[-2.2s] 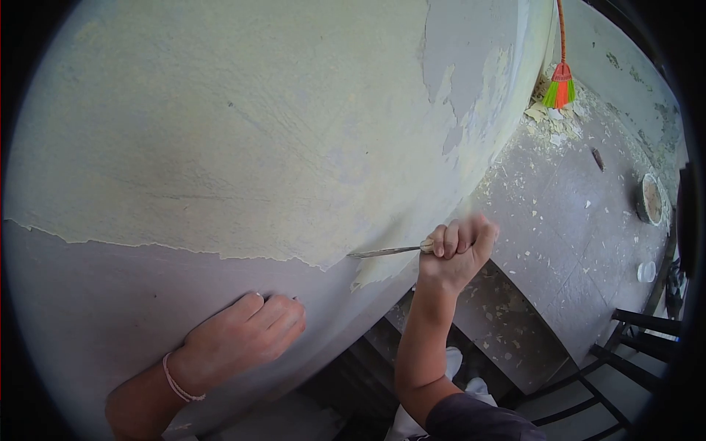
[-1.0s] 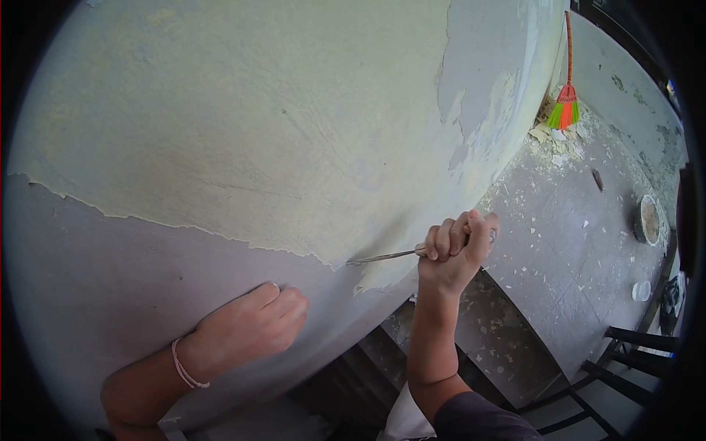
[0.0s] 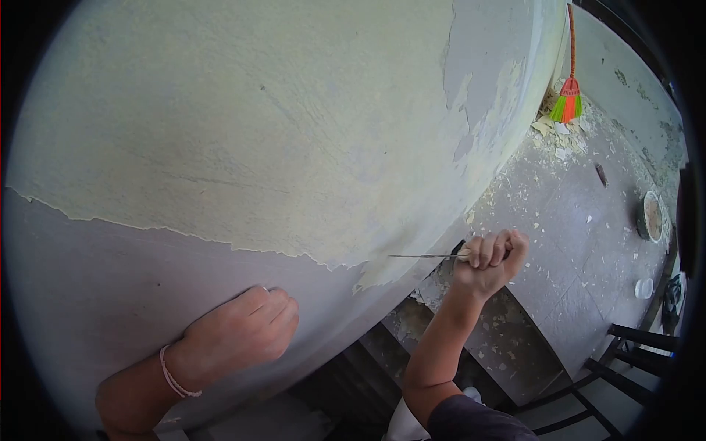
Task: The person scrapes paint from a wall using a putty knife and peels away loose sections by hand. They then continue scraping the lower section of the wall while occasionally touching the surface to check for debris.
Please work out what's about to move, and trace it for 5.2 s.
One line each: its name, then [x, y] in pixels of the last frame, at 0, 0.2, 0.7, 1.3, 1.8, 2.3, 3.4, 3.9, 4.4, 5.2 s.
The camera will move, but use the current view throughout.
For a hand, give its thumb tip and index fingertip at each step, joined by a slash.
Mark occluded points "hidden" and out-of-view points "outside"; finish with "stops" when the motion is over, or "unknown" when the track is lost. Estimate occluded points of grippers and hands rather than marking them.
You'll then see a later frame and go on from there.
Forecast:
metal putty knife: [452, 257] [424, 254] [417, 252] [401, 259] [444, 267] [400, 264] [320, 299] [315, 305] [315, 311] [326, 323]
right hand: [504, 226]/[500, 246] [478, 216]/[476, 237] [474, 217]/[467, 234] [452, 217]/[448, 233] [516, 240]/[508, 261] [471, 221]/[467, 243] [343, 275]/[380, 300] [348, 280]/[390, 310] [344, 306]/[384, 328] [382, 340]/[415, 353]

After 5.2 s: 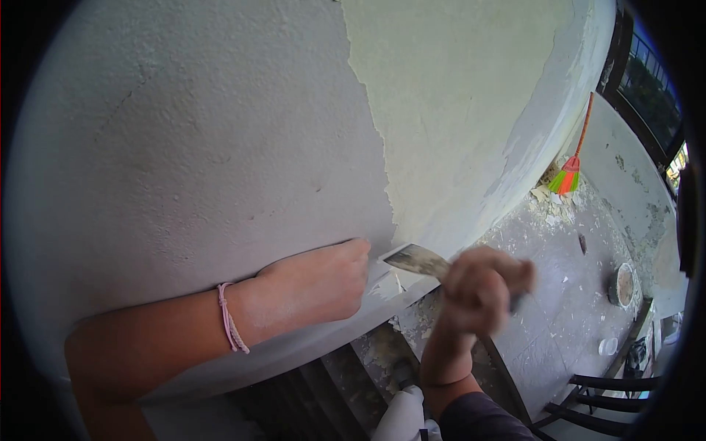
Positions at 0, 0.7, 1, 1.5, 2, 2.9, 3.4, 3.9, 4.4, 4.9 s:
metal putty knife: [437, 268] [404, 269] [414, 267] [407, 267] [509, 349] [667, 225] [680, 246] hidden hidden hidden
left hand: [319, 278]/[313, 278] [327, 282]/[322, 282] [320, 283]/[315, 282] [322, 283]/[313, 284] [337, 268]/[397, 241] unknown
right hand: [493, 269]/[501, 289] [446, 266]/[455, 287] [437, 256]/[450, 278] [421, 260]/[439, 284] [495, 341]/[506, 355] [661, 216]/[666, 233] unknown

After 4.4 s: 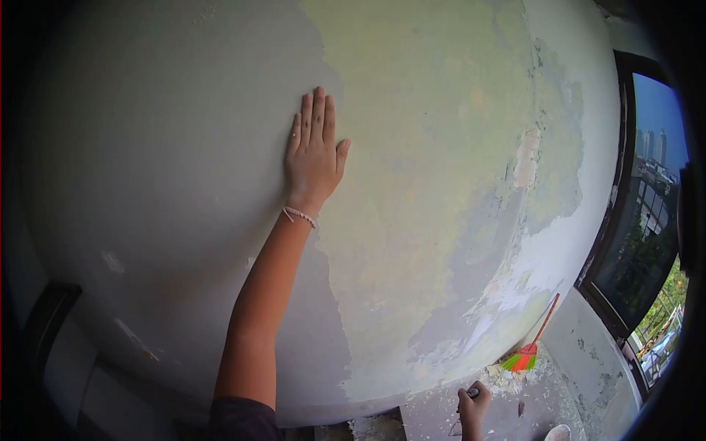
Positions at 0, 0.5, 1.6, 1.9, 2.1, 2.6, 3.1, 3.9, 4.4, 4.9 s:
metal putty knife: [471, 394] [476, 391] [494, 433] outside outside outside outside [440, 413] [413, 339] [462, 302]
left hand: [347, 137]/[329, 98] [392, 94]/[384, 55] [513, 168]/[523, 136] [516, 200]/[526, 168] [508, 224]/[524, 198] [519, 164]/[528, 135] [486, 236]/[508, 221] [333, 382]/[331, 383] [316, 339]/[328, 349] [310, 323]/[333, 331]
right hand: [462, 391]/[469, 398] [466, 389]/[470, 396] [486, 432]/[489, 438] outside outside [473, 440]/outside [471, 440]/outside [431, 405]/[439, 412] [398, 336]/[408, 346] [478, 291]/[476, 305]

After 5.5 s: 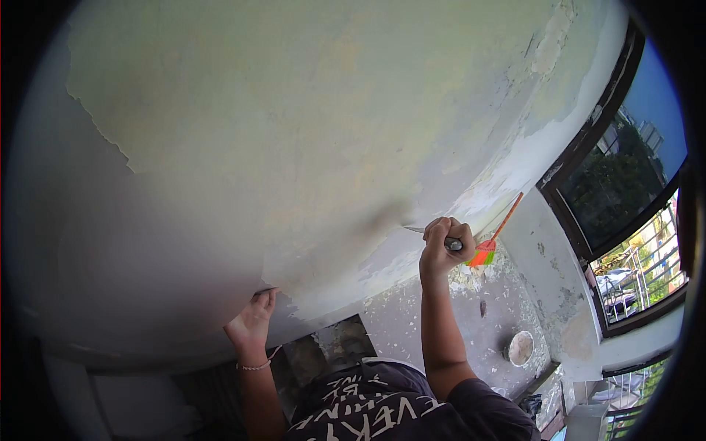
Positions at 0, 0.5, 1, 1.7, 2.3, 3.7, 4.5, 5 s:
metal putty knife: [425, 232] [420, 231] [416, 231] [414, 236] [429, 228] [424, 232] [412, 240] [426, 242]
right hand: [444, 219]/[446, 242] [435, 213]/[442, 238] [431, 209]/[439, 232] [427, 221]/[434, 243] [451, 223]/[458, 244] [442, 224]/[447, 244] [423, 235]/[430, 256] [436, 246]/[441, 265]

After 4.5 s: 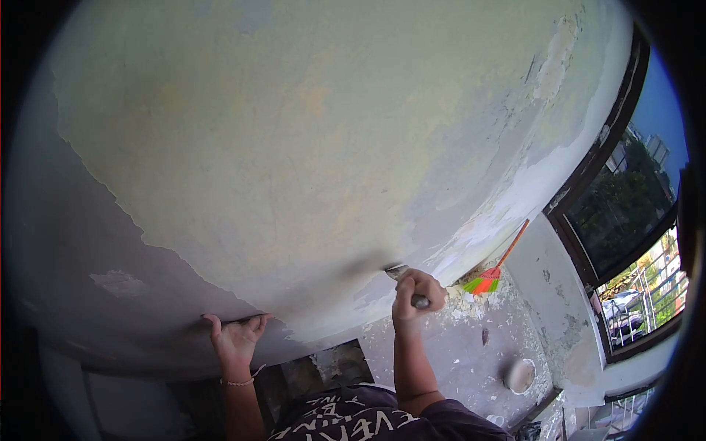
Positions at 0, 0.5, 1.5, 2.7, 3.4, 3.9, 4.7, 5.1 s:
metal putty knife: [402, 278] [416, 280] [436, 277] [423, 277] [441, 271] [447, 271] [422, 264] [403, 275]
right hand: [413, 274]/[419, 295] [426, 284]/[431, 304] [468, 271]/[467, 285] [456, 264]/[458, 279] [473, 263]/[471, 278] [480, 264]/[480, 279] [438, 257]/[444, 277] [419, 272]/[425, 292]

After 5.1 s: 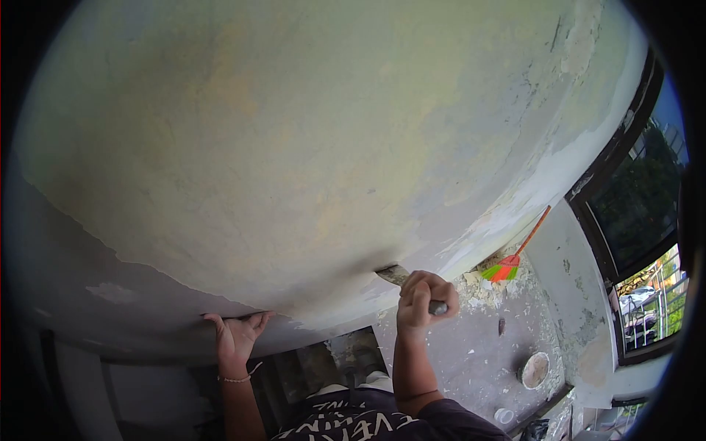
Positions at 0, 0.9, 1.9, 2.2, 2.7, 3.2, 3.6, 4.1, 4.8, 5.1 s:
metal putty knife: [404, 281] [412, 291] [367, 301] [372, 292] [371, 301] [375, 306] [381, 305] [410, 320] [369, 304] [377, 293]
right hand: [422, 278]/[428, 300] [430, 301]/[436, 321] [337, 346]/[349, 345] [339, 335]/[348, 332] [338, 349]/[350, 345] [340, 346]/[357, 351] [350, 348]/[371, 352] [398, 352]/[414, 366] [342, 327]/[359, 339] [349, 311]/[364, 326]

